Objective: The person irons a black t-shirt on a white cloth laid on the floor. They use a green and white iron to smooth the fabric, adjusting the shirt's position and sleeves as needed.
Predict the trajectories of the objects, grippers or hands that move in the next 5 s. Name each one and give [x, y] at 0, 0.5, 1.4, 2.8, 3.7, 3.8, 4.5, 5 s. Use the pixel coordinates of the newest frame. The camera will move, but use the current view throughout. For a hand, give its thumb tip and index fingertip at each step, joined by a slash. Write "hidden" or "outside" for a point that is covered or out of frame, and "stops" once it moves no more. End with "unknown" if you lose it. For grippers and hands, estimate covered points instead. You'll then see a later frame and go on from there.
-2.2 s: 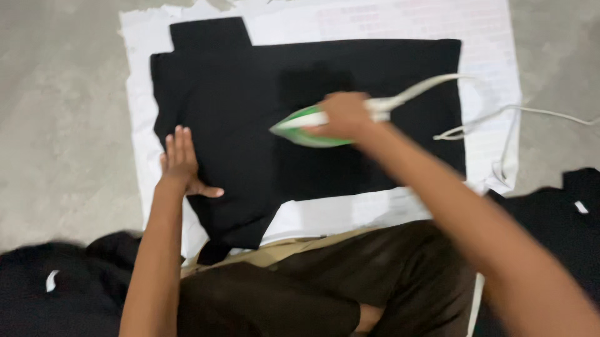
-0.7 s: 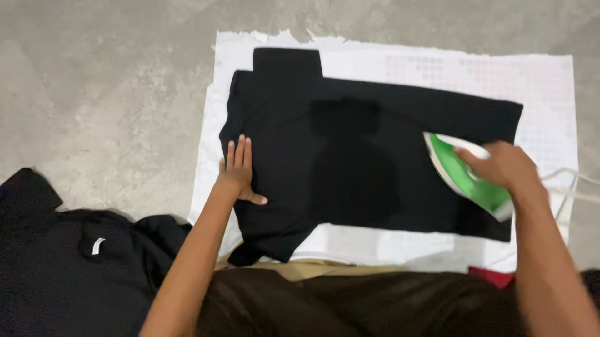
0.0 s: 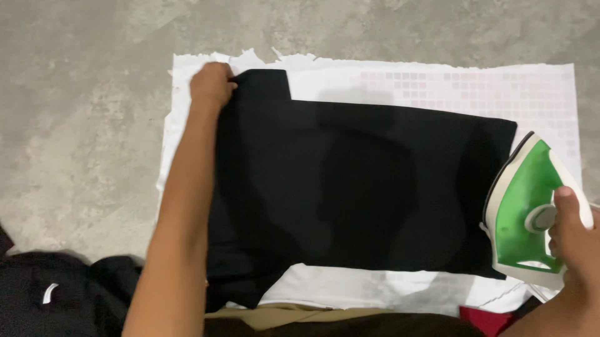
green and white iron: [532, 212] [527, 211] [566, 214] [516, 211] [318, 131] [316, 138] [461, 138] [442, 121]
black t-shirt: [342, 187] [326, 167] [324, 160] [324, 166] stops
left hand: [233, 84]/[230, 77] [294, 3]/outside [458, 157]/[480, 142] [311, 162]/[311, 145] [232, 156]/[219, 123] stops
right hand: [565, 188]/[562, 222] [556, 193]/[548, 236] [596, 199]/outside [528, 203]/[531, 229] [297, 108]/[325, 114] [298, 118]/[324, 122] [444, 111]/[467, 124] [422, 103]/[442, 111]

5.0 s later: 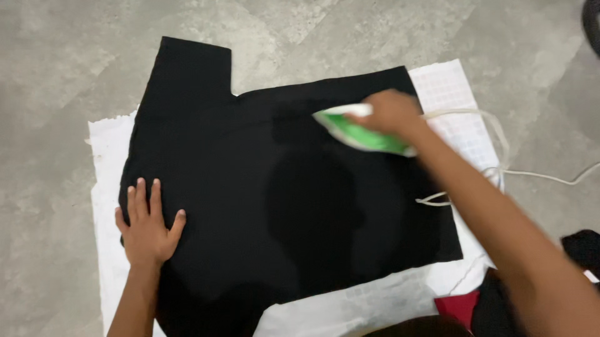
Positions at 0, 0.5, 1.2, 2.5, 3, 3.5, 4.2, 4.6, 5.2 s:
green and white iron: [367, 128] [311, 154] [297, 157] [292, 195] [384, 209] [237, 226] [175, 203] [217, 201] [423, 164]
left hand: [182, 213]/[158, 184] [181, 216]/[155, 185] [181, 215]/[155, 185] [180, 216]/[153, 186] [180, 216]/[152, 186] [165, 248]/[150, 225] [160, 258]/[145, 230] [171, 256]/[151, 228] [329, 254]/[324, 218]
right hand: [345, 117]/[366, 119] [289, 158]/[310, 149] [272, 151]/[301, 147] [269, 199]/[296, 189] [370, 218]/[393, 209] [207, 223]/[240, 207] [146, 199]/[171, 180] [192, 196]/[211, 178] [414, 144]/[430, 139]

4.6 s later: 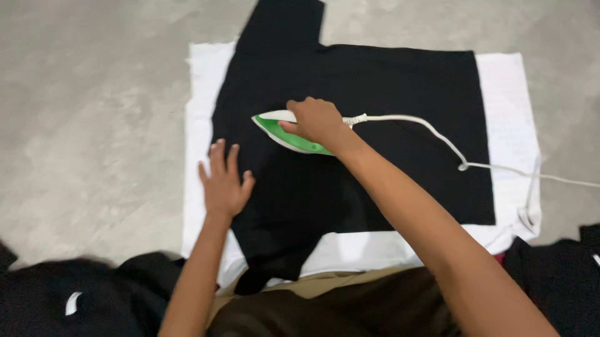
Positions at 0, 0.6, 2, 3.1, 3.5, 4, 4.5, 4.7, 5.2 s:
green and white iron: [300, 131] [478, 133] [269, 136] [270, 146] [270, 155] [272, 150] [316, 161] [323, 169] [359, 179]
left hand: [250, 173]/[236, 146] [387, 196]/[387, 164] [256, 200]/[256, 173] [254, 194]/[253, 178] [251, 191]/[249, 186] [249, 193]/[245, 191] [245, 195]/[236, 168] stops
right hand: [282, 121]/[295, 111] [476, 112]/[487, 113] [248, 129]/[272, 120] [246, 141]/[268, 131] [251, 156]/[270, 143] [253, 153]/[269, 137] [297, 161]/[314, 148] [309, 175]/[320, 159] [347, 195]/[359, 177]

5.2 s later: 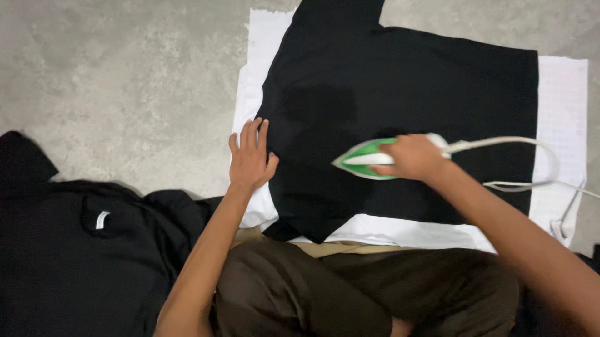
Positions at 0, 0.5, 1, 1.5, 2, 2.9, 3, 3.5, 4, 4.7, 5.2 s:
green and white iron: [386, 157] [317, 153] [320, 162] [343, 174] [373, 183] [424, 144] [388, 127] [387, 85] [484, 110] [470, 84] [434, 77]
left hand: [273, 155]/[268, 122] [265, 137]/[273, 128] [264, 136]/[273, 127] [282, 192]/[270, 128] [290, 189]/[268, 126] [301, 120]/[292, 91] [305, 113]/[293, 83] [313, 117]/[292, 78] [313, 118]/[302, 78] stops
right hand: [371, 170]/[386, 156] [297, 164]/[313, 152] [300, 176]/[313, 163] [324, 185]/[340, 172] [353, 187]/[371, 177] [411, 133]/[428, 136] [373, 115]/[390, 118] [376, 63]/[398, 70] [473, 91]/[488, 102] [451, 75]/[469, 77] [411, 59]/[433, 67]

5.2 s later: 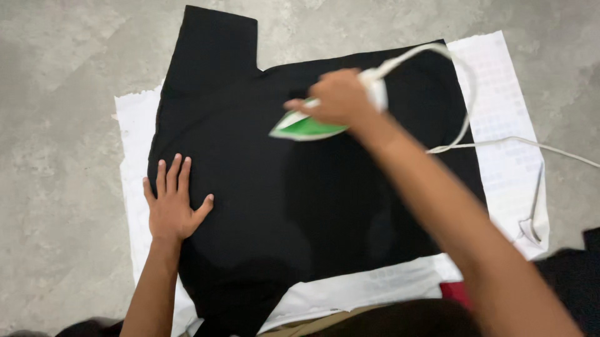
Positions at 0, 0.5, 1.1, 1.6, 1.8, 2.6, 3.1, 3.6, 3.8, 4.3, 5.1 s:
green and white iron: [328, 114] [383, 95] [210, 132] [203, 133] [205, 129] [400, 112] [221, 146] [203, 144] [212, 133] [431, 114] [336, 102]
left hand: [213, 195]/[189, 160] [215, 197]/[190, 160] [209, 199]/[182, 163] [205, 200]/[178, 163] [207, 199]/[182, 163] [207, 196]/[178, 163] [209, 199]/[161, 161] [210, 199]/[156, 160] [212, 200]/[157, 161] [214, 199]/[166, 164] [215, 199]/[179, 164]
right hand: [293, 105]/[325, 102] [359, 74]/[384, 85] [173, 128]/[215, 115] [166, 129]/[204, 115] [167, 125]/[205, 113] [375, 104]/[410, 103] [186, 153]/[221, 130] [167, 148]/[201, 125] [177, 135]/[208, 116] [404, 106]/[448, 110] [308, 98]/[336, 89]

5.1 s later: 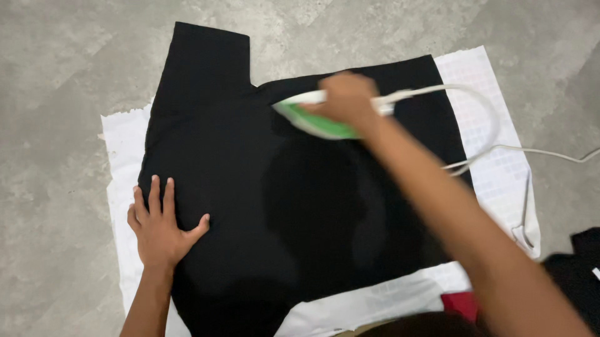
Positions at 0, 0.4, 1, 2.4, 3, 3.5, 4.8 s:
green and white iron: [330, 114] [405, 101] [239, 167] [447, 219] [231, 259] [280, 272] [339, 198]
left hand: [210, 217]/[171, 182] [211, 219]/[171, 181] [205, 221]/[156, 184] [179, 215]/[161, 186] [192, 317]/[165, 234] [192, 316]/[167, 231] [234, 302]/[202, 221]
right hand: [303, 111]/[330, 102] [377, 95]/[404, 91] [207, 178]/[234, 155] [428, 225]/[453, 212] [198, 283]/[228, 252] [250, 293]/[278, 269] [308, 199]/[342, 188]

